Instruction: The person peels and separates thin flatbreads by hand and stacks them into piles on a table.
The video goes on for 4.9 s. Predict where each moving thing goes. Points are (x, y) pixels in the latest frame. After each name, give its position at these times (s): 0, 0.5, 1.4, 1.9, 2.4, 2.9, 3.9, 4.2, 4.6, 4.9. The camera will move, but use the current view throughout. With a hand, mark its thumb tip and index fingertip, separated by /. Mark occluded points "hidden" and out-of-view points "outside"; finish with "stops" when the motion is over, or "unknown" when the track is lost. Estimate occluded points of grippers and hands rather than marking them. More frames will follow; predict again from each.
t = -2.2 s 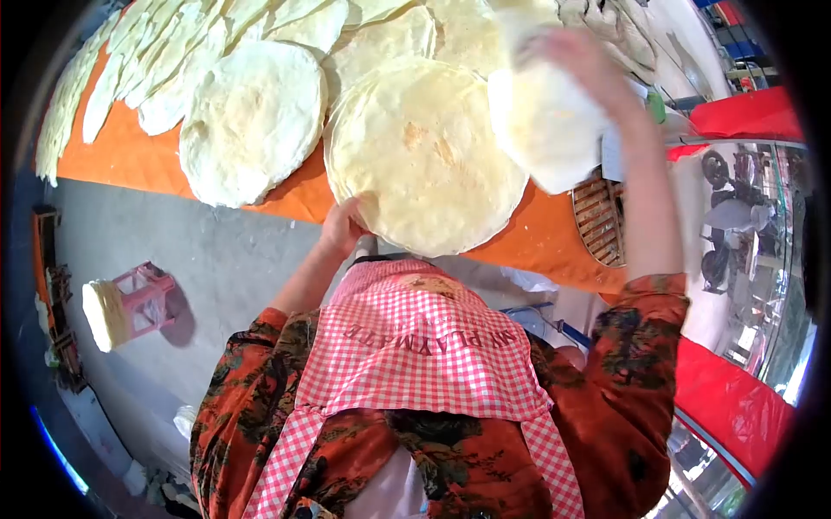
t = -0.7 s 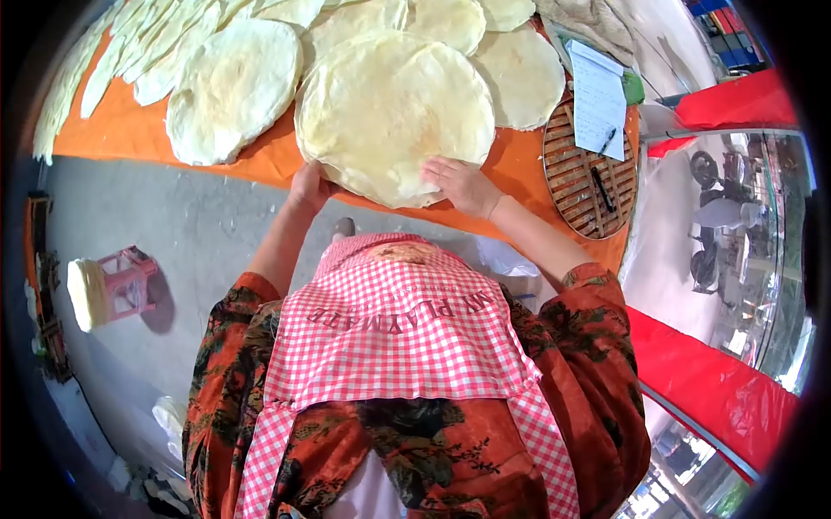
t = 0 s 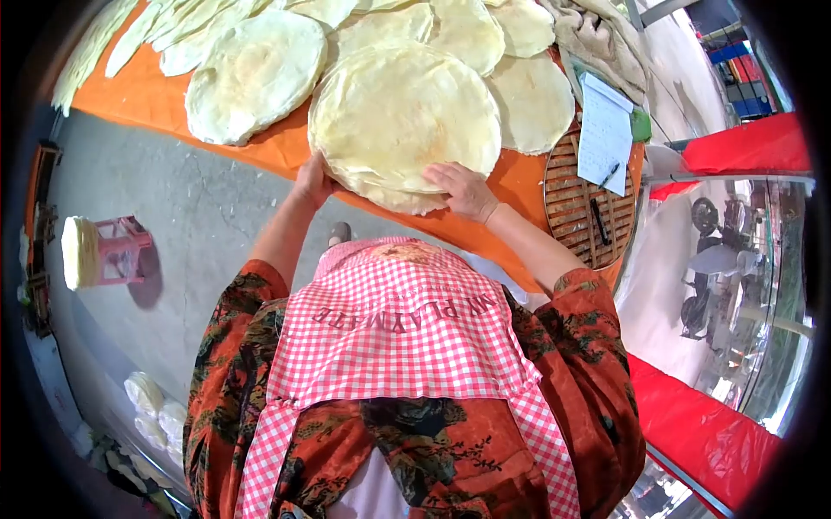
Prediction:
bunch of thin round flatbreads: (405, 117) outside (426, 14) (379, 105) (373, 103) (382, 11) (374, 97) (380, 100) (388, 100) (370, 30)
stack of pale yellow flatbreads: hidden (391, 123) (384, 120) (382, 117) (379, 114) (377, 111) hidden hidden hidden (363, 122)
left hand: (326, 147)/(342, 149) (324, 154)/(343, 148) (319, 145)/(334, 145) (318, 136)/(335, 135) (328, 138)/(336, 130) (330, 135)/(340, 134) (324, 138)/(335, 131) (324, 136)/(318, 126) (321, 128)/(325, 130) (327, 129)/(331, 138)
right hand: (442, 190)/(431, 174) (467, 49)/(453, 35) (428, 72)/(427, 71) (352, 151)/(354, 146) (339, 156)/(349, 133) (412, 39)/(412, 44) (340, 127)/(342, 121) (347, 132)/(351, 129) (361, 131)/(362, 130) (350, 88)/(351, 87)

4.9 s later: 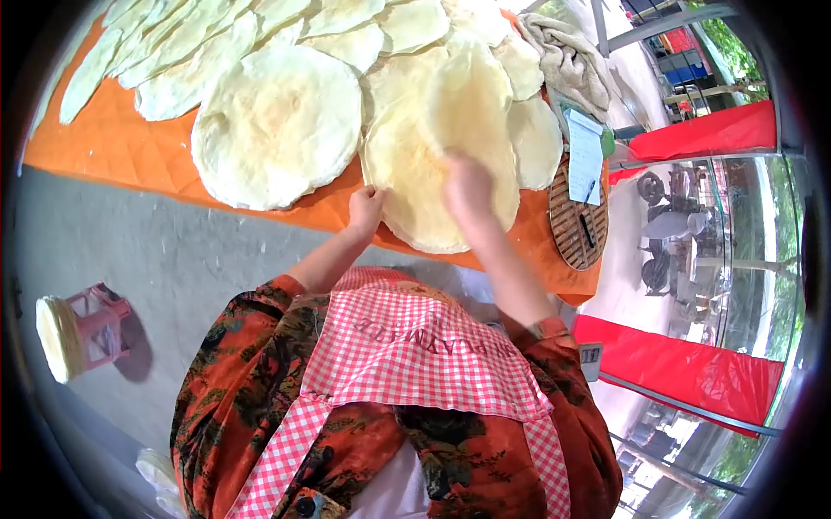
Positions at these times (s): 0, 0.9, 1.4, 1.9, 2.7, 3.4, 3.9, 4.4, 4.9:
bunch of thin round flatbreads: (470, 110) (475, 135) (444, 166) (439, 168) (504, 126) (443, 169) (488, 138) (448, 179) (466, 170)
left hand: (385, 189)/(387, 196) (372, 193)/(365, 183) (373, 186)/(374, 181) (381, 197)/(386, 186) (391, 198)/(386, 189) (386, 194)/(389, 190) (396, 170)/(396, 158) (391, 186)/(390, 178) (405, 166)/(401, 148)
right hand: (454, 168)/(450, 164) (501, 143)/(493, 142) (430, 206)/(427, 205) (398, 214)/(410, 193) (547, 113)/(543, 110) (403, 229)/(411, 209) (591, 128)/(581, 113) (507, 198)/(504, 198) (528, 193)/(537, 179)

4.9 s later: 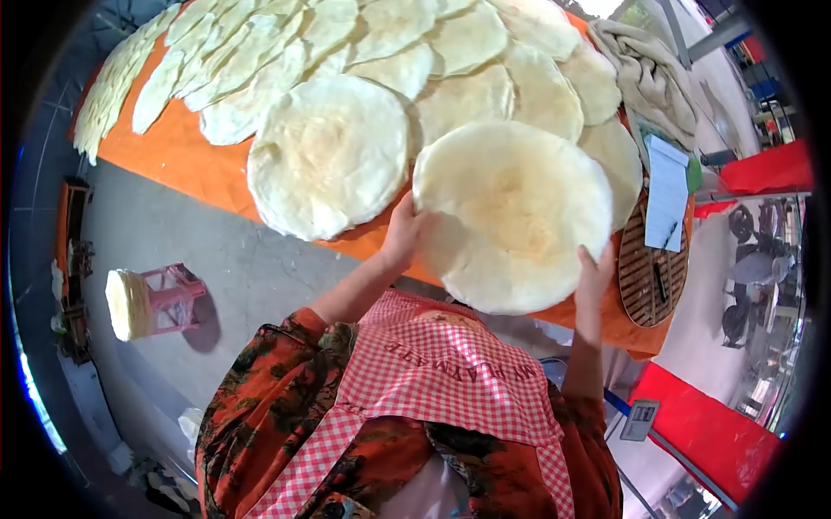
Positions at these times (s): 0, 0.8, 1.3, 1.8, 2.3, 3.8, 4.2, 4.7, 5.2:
bunch of thin round flatbreads: (512, 215) (322, 154) stops
thin round flatbread: (461, 101) (461, 101) (461, 101) (462, 114) (462, 106) (565, 139) (593, 198) (555, 223) (555, 223)
thin round flatbread: (544, 91) (544, 91) (544, 91) (544, 91) (544, 91) (595, 147) hidden hidden hidden
thin round flatbread: (614, 162) (614, 162) (614, 162) (614, 162) (614, 162) (595, 169) hidden hidden hidden
thin round flatbread: (467, 39) (467, 39) (467, 39) (467, 39) (467, 39) (467, 39) (467, 39) (467, 39) (513, 7)
left hand: (436, 213)/(436, 191) (260, 188)/(250, 184) (257, 180)/(256, 179) (250, 182)/(236, 168) (449, 200)/(447, 189) (449, 198)/(448, 186) (462, 187)/(462, 173) (475, 119)/(475, 107) (471, 117)/(475, 105)
right hand: (582, 247)/(596, 230) (381, 147)/(392, 139) (383, 164)/(406, 164) (484, 151)/(490, 152) (502, 98)/(510, 98) (639, 138)/(641, 133) (648, 267)/(647, 258) (532, 58)/(531, 63) outside

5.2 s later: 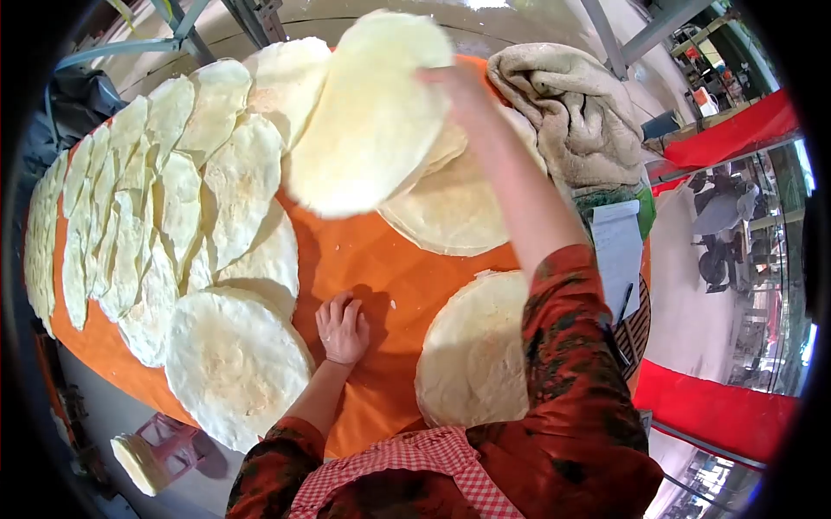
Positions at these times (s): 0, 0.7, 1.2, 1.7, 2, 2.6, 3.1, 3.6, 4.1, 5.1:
thin round flatbread: (370, 117) (442, 133) (461, 174) (537, 349) (507, 375) (522, 418) (515, 410) (631, 377) (509, 398) (512, 406)
left hand: (359, 317)/(358, 301) (360, 316)/(358, 300) (360, 317)/(358, 302) (360, 322)/(358, 311) (390, 433)/(393, 434) (447, 451)/(468, 437) (460, 453)/(463, 437) (454, 442)/(455, 435) (456, 443)/(457, 435) (470, 447)/(477, 436)
right hand: (415, 73)/(412, 69) (515, 142)/(514, 136) (530, 194)/(524, 181) (562, 430)/(563, 410) (496, 436)/(497, 424) (505, 483)/(501, 473) (476, 453)/(482, 435) (649, 390)/(651, 379) (520, 426)/(518, 424) (490, 463)/(493, 448)

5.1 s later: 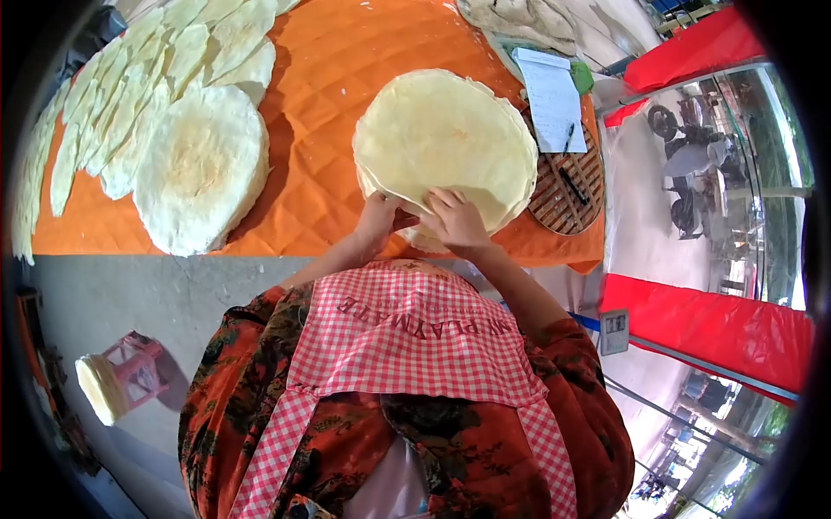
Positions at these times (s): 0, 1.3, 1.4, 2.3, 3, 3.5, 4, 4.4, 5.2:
thin round flatbread: (445, 149) (459, 148) (454, 153) (472, 130) (457, 149) (462, 142) (458, 147) (456, 146) (487, 60)
left hand: (404, 193)/(413, 190) (412, 196)/(415, 191) (414, 195)/(418, 190) (382, 185)/(372, 168) (406, 182)/(409, 170) (377, 174)/(367, 158) (382, 164)/(369, 151) (390, 171)/(379, 153) (394, 182)/(382, 162)
right hand: (428, 217)/(431, 200) (472, 191)/(465, 182) (455, 206)/(456, 192) (480, 188)/(473, 181) (458, 198)/(457, 188) (472, 196)/(466, 194) (465, 196)/(456, 189) (466, 192)/(457, 184) (540, 119)/(528, 105)

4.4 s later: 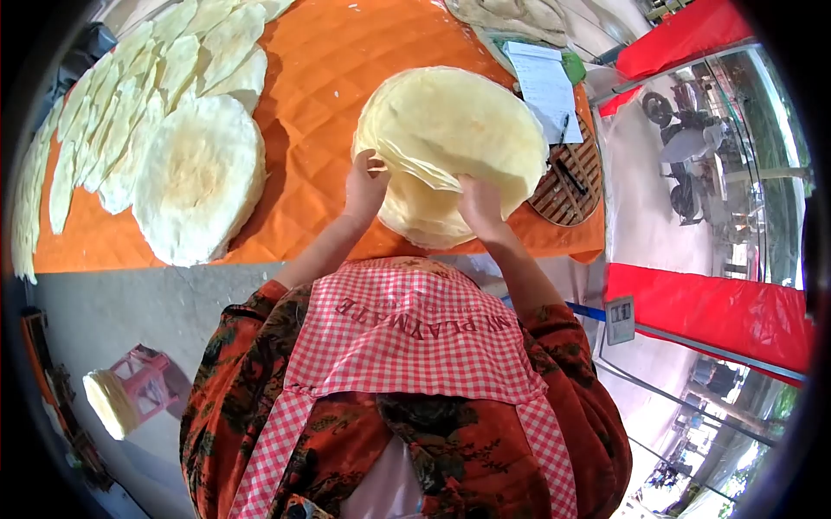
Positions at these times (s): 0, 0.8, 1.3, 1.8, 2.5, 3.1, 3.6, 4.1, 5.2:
thin round flatbread: (452, 143) (477, 55) (453, 137) (465, 69) (446, 138) (445, 136) (491, 55) (431, 145) (403, 143)
left hand: (387, 171)/(375, 153) (392, 181)/(378, 162) (384, 163)/(373, 155) (369, 174)/(360, 162) (385, 167)/(392, 161) (367, 155)/(390, 158) (387, 157)/(394, 157) (372, 168)/(376, 155) (342, 184)/(348, 171)
right hand: (464, 188)/(455, 180) (534, 111)/(521, 98) (458, 191)/(454, 178) (527, 120)/(515, 108) (420, 206)/(431, 171) (411, 204)/(428, 169) (543, 62)/(535, 56) (420, 218)/(417, 196) (472, 134)/(490, 137)

